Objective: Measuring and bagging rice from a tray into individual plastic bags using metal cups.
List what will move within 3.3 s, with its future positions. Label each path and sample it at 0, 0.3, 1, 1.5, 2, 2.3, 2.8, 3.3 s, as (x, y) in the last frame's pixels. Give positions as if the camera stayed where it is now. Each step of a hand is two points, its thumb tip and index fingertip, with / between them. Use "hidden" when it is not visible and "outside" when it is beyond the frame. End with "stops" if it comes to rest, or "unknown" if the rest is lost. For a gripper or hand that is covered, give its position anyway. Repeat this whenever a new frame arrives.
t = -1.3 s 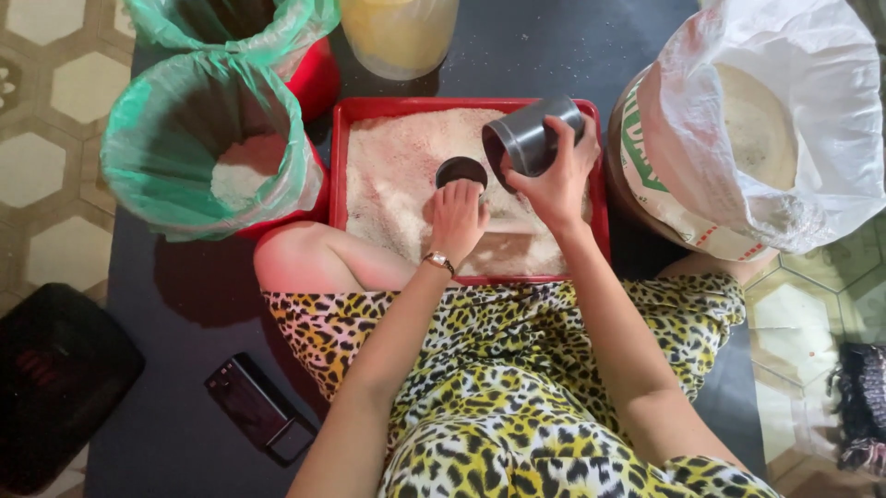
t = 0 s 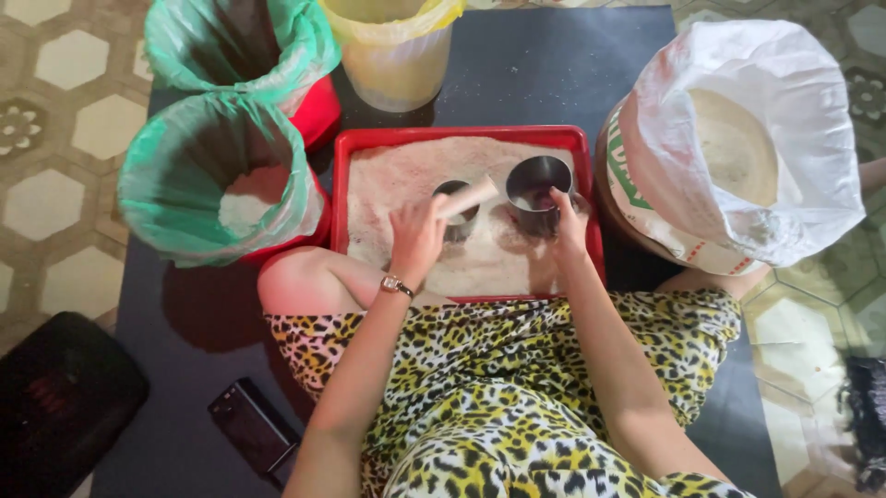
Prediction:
small metal cup: (455, 208) (455, 208) (455, 208) (455, 208) (455, 208) (466, 208) (459, 204) (307, 258)
pale leveling stick: (465, 199) (432, 181) (445, 186) (463, 203) (488, 229) (481, 251) stops
left hand: (448, 218)/(447, 196) (426, 200)/(420, 181) (436, 206)/(433, 185) (447, 219)/(453, 198) (477, 235)/(479, 224) (474, 235)/(469, 216) (476, 226)/(444, 221) (340, 267)/(268, 260)
right hand: (552, 185)/(568, 190) (549, 209)/(566, 210) (469, 288)/(478, 279) (480, 278)/(484, 272) stops

